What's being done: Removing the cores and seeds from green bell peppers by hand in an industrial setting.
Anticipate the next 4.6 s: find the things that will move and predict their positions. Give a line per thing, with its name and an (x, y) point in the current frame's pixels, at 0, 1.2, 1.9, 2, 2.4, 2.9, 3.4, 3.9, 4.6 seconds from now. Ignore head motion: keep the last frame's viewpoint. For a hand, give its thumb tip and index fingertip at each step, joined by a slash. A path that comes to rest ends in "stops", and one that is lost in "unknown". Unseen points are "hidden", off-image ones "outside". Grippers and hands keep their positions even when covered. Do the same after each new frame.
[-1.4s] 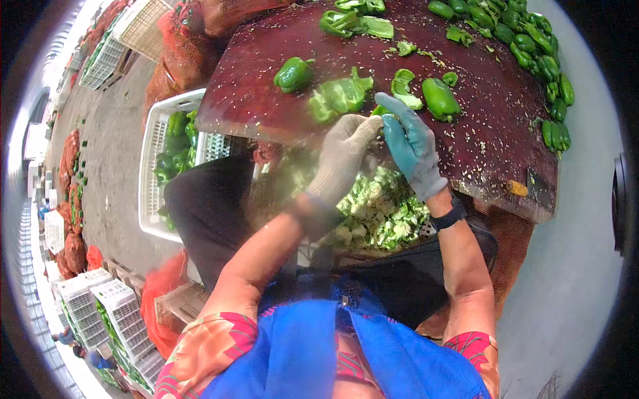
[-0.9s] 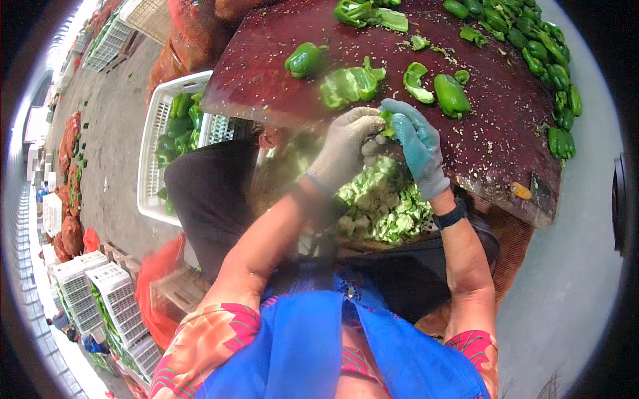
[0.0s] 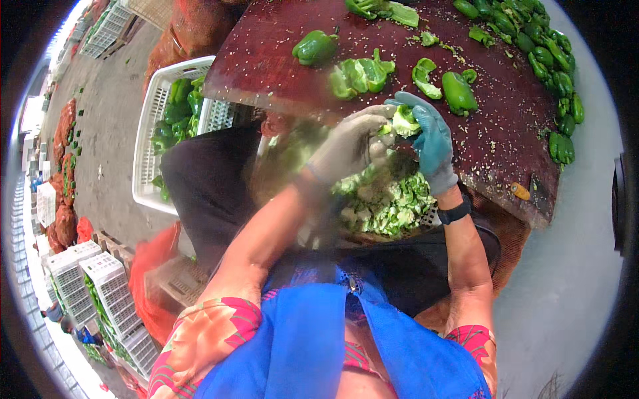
split-open green pepper: (361, 77) (361, 77) (373, 74) (381, 74) (384, 64) (375, 71) (376, 77) (378, 85) (384, 79)
left hand: (382, 127)/(395, 116) (261, 40)/(271, 26) (357, 82)/(351, 78) (361, 81)/(356, 75) (366, 81)/(367, 75) (356, 77)/(351, 67) (372, 87)/(378, 68) (360, 69)/(365, 69) (365, 104)/(365, 96)
right hand: (421, 108)/(403, 95) (443, 103)/(422, 103) (413, 93)/(402, 97) (411, 90)/(402, 95) (415, 87)/(406, 88) (411, 87)/(402, 85) (400, 90)/(393, 76) (395, 91)/(390, 79) (378, 115)/(376, 106)

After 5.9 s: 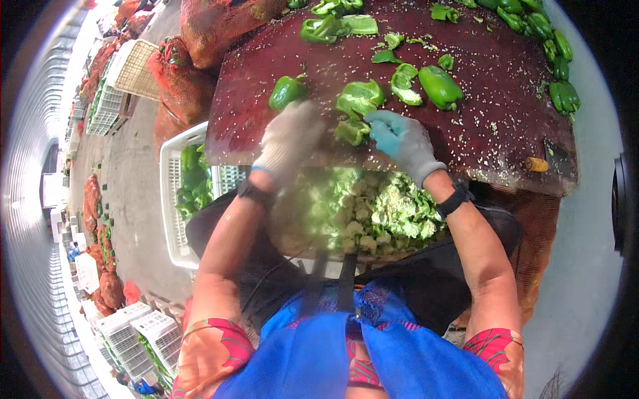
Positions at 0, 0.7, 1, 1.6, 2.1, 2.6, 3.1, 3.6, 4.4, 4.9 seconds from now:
split-open green pepper: (357, 106) (360, 92) (357, 72) (244, 124) (133, 232) hidden hidden hidden hidden hidden
curved green pepper piece: (404, 85) (404, 85) (404, 85) (404, 85) (404, 85) (404, 85) (404, 85) (404, 85) (411, 109) (418, 101)
left hand: (324, 125)/(313, 119) (355, 91)/(355, 87) (346, 81)/(356, 63) (240, 107)/(255, 97) (126, 238)/(130, 233) (195, 250)/(195, 242) (162, 236)/(165, 232) (337, 111)/(337, 103) (403, 100)/(406, 99) (423, 121)/(401, 123)
right hand: (376, 125)/(369, 117) (401, 96)/(390, 103) (405, 87)/(380, 97) (414, 88)/(382, 96) (470, 84)/(429, 81) (488, 84)/(457, 80) (500, 100)/(480, 85) (468, 92)/(446, 91) (416, 102)/(404, 99) (423, 98)/(410, 87)

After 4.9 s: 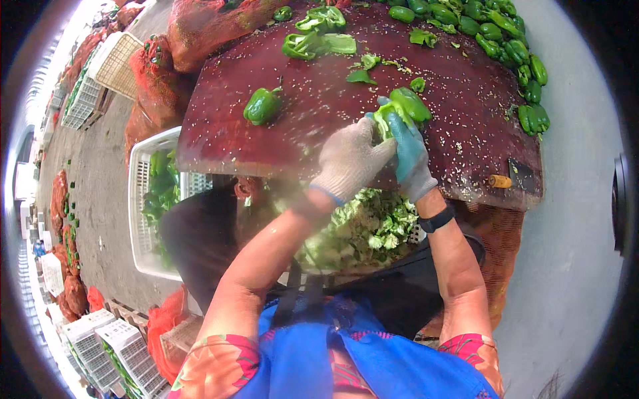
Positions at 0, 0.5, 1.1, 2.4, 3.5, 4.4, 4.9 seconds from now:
curved green pepper piece: (387, 120) (397, 123) (380, 122) (326, 143) hidden hidden hidden
left hand: (390, 139)/(369, 140) (357, 122)/(362, 135) (379, 149)/(365, 149) (316, 157)/(317, 136) (167, 167)/(171, 164) unknown
right hand: (392, 117)/(381, 106) (398, 117)/(381, 110) (377, 119)/(367, 101) (323, 150)/(320, 132) (400, 126)/(382, 122) (402, 150)/(403, 135) (390, 156)/(387, 139)

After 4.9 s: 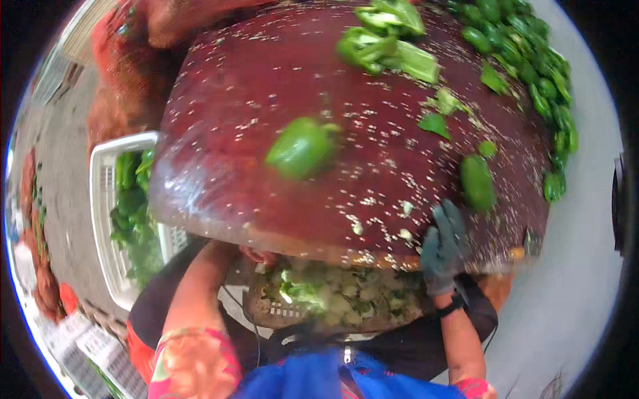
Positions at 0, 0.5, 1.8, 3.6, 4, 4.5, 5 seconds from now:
whole green bell pepper: (477, 183) (477, 183) (460, 201) (472, 208) stops
green pepper scraps: (438, 115) (438, 115) (440, 94) (184, 221) hidden hidden hidden
long green pepper slice: hidden hidden hidden (417, 79) (417, 79) (396, 38) (503, 185)
right hand: (439, 229)/(440, 208) (437, 222)/(444, 202) (460, 216)/(466, 188) (424, 269)/(412, 252) (449, 234)/(436, 207) (445, 225)/(428, 202) (464, 193)/(455, 166)

